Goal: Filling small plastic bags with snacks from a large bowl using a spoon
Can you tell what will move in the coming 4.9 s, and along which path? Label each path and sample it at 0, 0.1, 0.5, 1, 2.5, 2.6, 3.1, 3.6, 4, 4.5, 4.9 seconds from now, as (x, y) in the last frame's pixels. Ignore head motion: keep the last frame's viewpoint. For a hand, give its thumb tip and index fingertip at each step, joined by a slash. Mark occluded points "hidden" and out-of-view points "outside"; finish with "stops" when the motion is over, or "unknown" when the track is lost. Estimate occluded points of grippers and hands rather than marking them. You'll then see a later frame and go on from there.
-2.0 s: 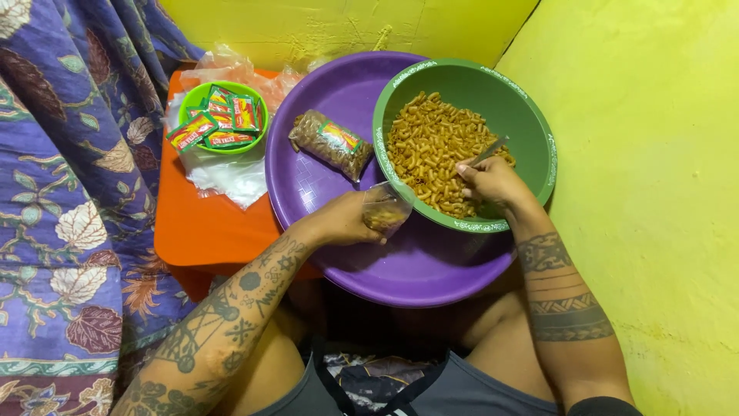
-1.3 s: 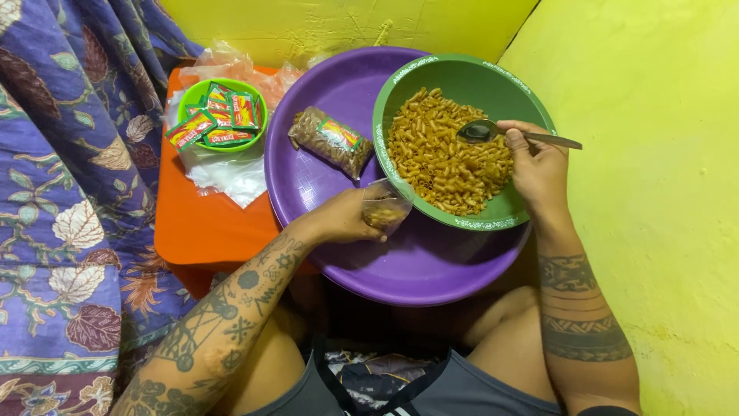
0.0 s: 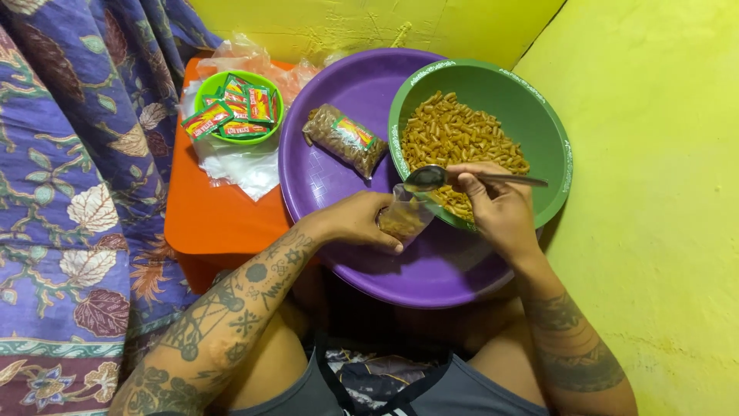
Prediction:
metal spoon: (468, 178) (459, 186) (441, 210) (443, 215) (440, 215) (448, 211) (443, 216) (436, 222) (437, 225) (448, 214) (435, 225)
left hand: (402, 254)/(392, 224) (399, 253)/(387, 223) (396, 246)/(401, 203) (412, 223)/(404, 205) (392, 246)/(401, 202) (395, 246)/(401, 191) (392, 245)/(398, 202) (394, 247)/(400, 194) (395, 248)/(399, 204) (393, 233)/(398, 206) (393, 237)/(400, 205)
right hand: (457, 172)/(447, 167) (447, 183)/(439, 176) (427, 205)/(414, 202) (418, 210)/(407, 202) (423, 212)/(412, 208) (426, 208)/(417, 201) (422, 211)/(408, 205) (417, 223)/(407, 215) (411, 222)/(402, 214) (422, 203)/(414, 197) (408, 219)/(402, 210)

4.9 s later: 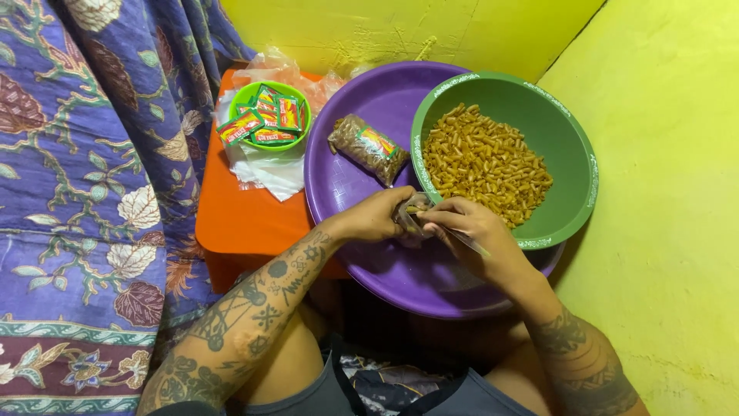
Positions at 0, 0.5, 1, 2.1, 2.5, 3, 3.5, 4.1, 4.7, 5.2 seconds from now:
metal spoon: (455, 233) (467, 246) (512, 177) hidden hidden hidden hidden hidden hidden hidden
open clear plastic bag of snacks: (413, 220) (413, 224) (398, 193) (398, 225) (392, 231) (398, 229) stops
green and red sauce sachet: (239, 127) (239, 127) (239, 127) (239, 127) (239, 127) (238, 117) hidden hidden hidden (401, 198)
left hand: (412, 244)/(419, 213) (417, 258)/(423, 212) (407, 217)/(404, 192) (406, 189)/(409, 199) (348, 165)/(337, 143) (255, 149)/(268, 122) (238, 132)/(260, 119) (394, 204)/(413, 212) (399, 222)/(416, 210) (395, 212)/(404, 197)
right hand: (428, 226)/(422, 218) (436, 235)/(424, 231) (505, 173)/(503, 169) (411, 228)/(413, 219) (420, 225)/(413, 218) (425, 224)/(415, 213) (421, 224)/(417, 220) (426, 226)/(421, 224) (427, 223)/(421, 223) (432, 223)/(422, 222)

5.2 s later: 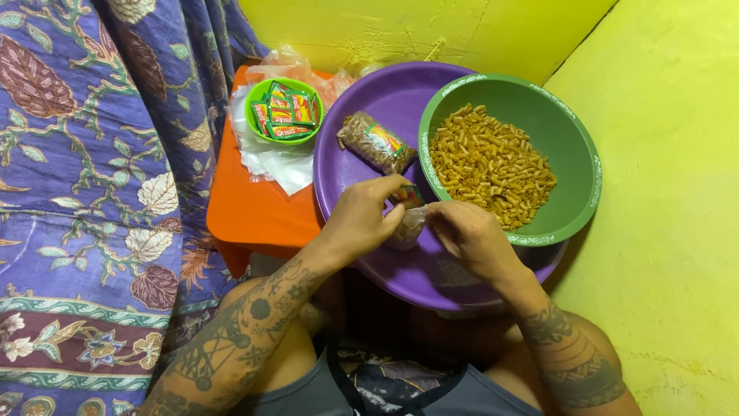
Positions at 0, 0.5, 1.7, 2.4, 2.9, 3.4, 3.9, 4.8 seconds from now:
open clear plastic bag of snacks: (408, 228) (420, 226) (411, 247) (414, 240) (409, 245) (414, 245) (415, 240) (415, 230)
green and red sauce sachet: (408, 195) (405, 231) (402, 230) (422, 215) (413, 210) (409, 226) (420, 228) (419, 223)
left hand: (401, 209)/(410, 195) (400, 242)/(413, 226) (394, 236)/(395, 235) (416, 221)/(423, 216) (411, 221)/(409, 209) (407, 237)/(403, 231) (402, 247)/(405, 237) (403, 260)/(419, 195)
right hand: (438, 222)/(427, 220) (438, 214)/(429, 215) (427, 234)/(427, 232) (433, 224)/(425, 230) (431, 237)/(426, 242) (442, 225)/(427, 230) (436, 220)/(429, 224) (433, 229)/(431, 226)

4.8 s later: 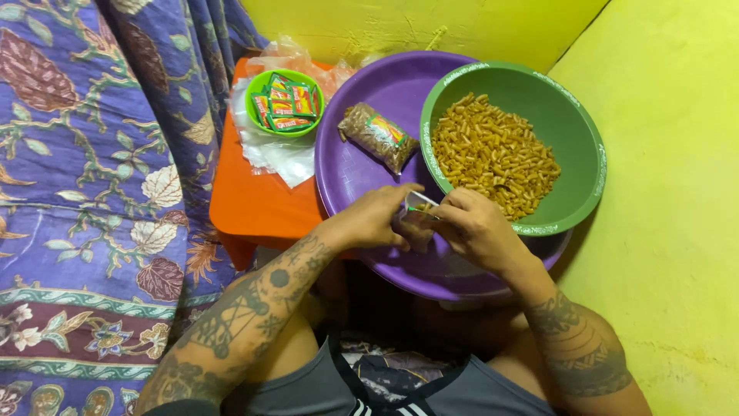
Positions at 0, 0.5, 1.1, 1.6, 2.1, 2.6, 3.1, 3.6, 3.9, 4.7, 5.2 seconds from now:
green and red sauce sachet: (420, 214) (418, 217) (421, 224) hidden hidden hidden hidden hidden hidden (414, 241) (414, 242)
left hand: (404, 252)/(420, 186) (412, 248)/(417, 217) (405, 243)/(414, 205) (405, 239)/(415, 201) (410, 243)/(416, 203) (406, 245)/(414, 202) (411, 245)/(412, 205) (406, 248)/(416, 197) (412, 216)/(425, 187) (405, 216)/(395, 209) (417, 208)/(400, 210)
right hand: (434, 220)/(432, 218) (427, 235)/(433, 229) (419, 234)/(427, 219) (428, 232)/(424, 216) (431, 221)/(422, 203) (436, 229)/(418, 194) (430, 233)/(416, 200) (432, 231)/(413, 205) (435, 227)/(423, 203) (440, 219)/(434, 218) (442, 215)/(437, 215)

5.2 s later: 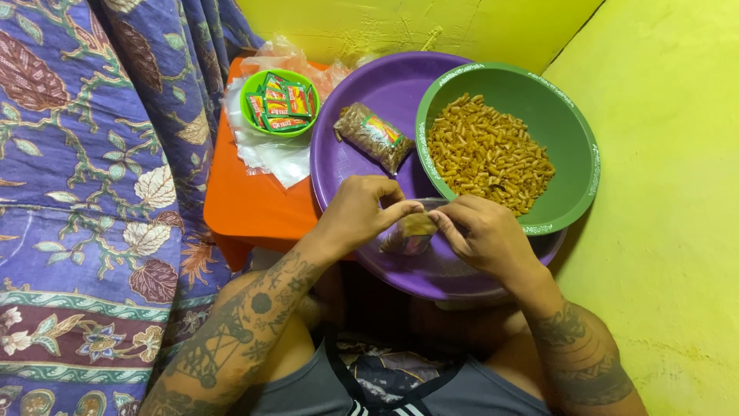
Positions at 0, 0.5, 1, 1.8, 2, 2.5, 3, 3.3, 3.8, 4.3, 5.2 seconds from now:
metal spoon: hidden hidden hidden hidden hidden hidden hidden (509, 189) (542, 134) (548, 143) (508, 161)
open clear plastic bag of snacks: (411, 229) (422, 229) (424, 226) (423, 220) (421, 224) (422, 221) (392, 174) (341, 137) (365, 135) (453, 152) (439, 205)
green and red sauce sachet: (412, 243) hidden hidden hidden (417, 236) (393, 204) (367, 171) (350, 149) (368, 152) (447, 171) (429, 225)
left hand: (415, 209)/(399, 210) (415, 219)/(408, 218) (412, 227)/(418, 229) (414, 236)/(434, 187) (412, 262)/(422, 171) (418, 263)/(432, 219) (403, 215)/(405, 164) (376, 171)/(368, 133) (395, 176)/(383, 148) (468, 200)/(468, 166) (443, 244)/(437, 206)
right hand: (440, 215)/(436, 215) (430, 213)/(430, 208) (436, 219)/(430, 201) (444, 217)/(436, 200) (444, 214)/(440, 194) (433, 216)/(427, 206) (531, 164)/(518, 168) (504, 199)/(490, 174) (554, 121)/(545, 127) (561, 137)/(553, 135) (520, 147)/(510, 141)

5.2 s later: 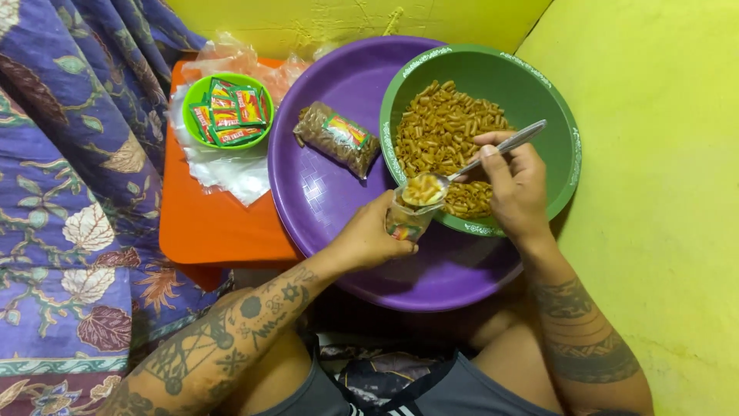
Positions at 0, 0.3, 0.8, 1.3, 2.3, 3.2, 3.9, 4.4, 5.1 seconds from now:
metal spoon: (479, 161) (452, 188) (424, 226) (421, 231) (438, 219) (561, 147) (511, 155) (544, 151) (435, 199)
open clear plastic bag of snacks: (412, 210) (405, 213) (396, 210) (392, 212) (395, 206) (358, 184) (363, 185) (365, 191) (390, 212)
green and red sauce sachet: (404, 232) (391, 224) hidden hidden hidden hidden hidden hidden hidden
left hand: (420, 251)/(411, 211) (413, 242)/(405, 203) (407, 242)/(402, 200) (406, 242)/(399, 200) (406, 241)/(397, 195) (381, 219)/(366, 173) (381, 222)/(371, 178) (382, 227)/(374, 184) (399, 248)/(394, 201)
right hand: (489, 146)/(479, 139) (441, 186)/(439, 184) (415, 219)/(405, 214) (417, 223)/(403, 218) (424, 216)/(412, 209) (570, 145)/(559, 134) (503, 155)/(489, 154) (562, 140)/(549, 140) (434, 196)/(430, 192)

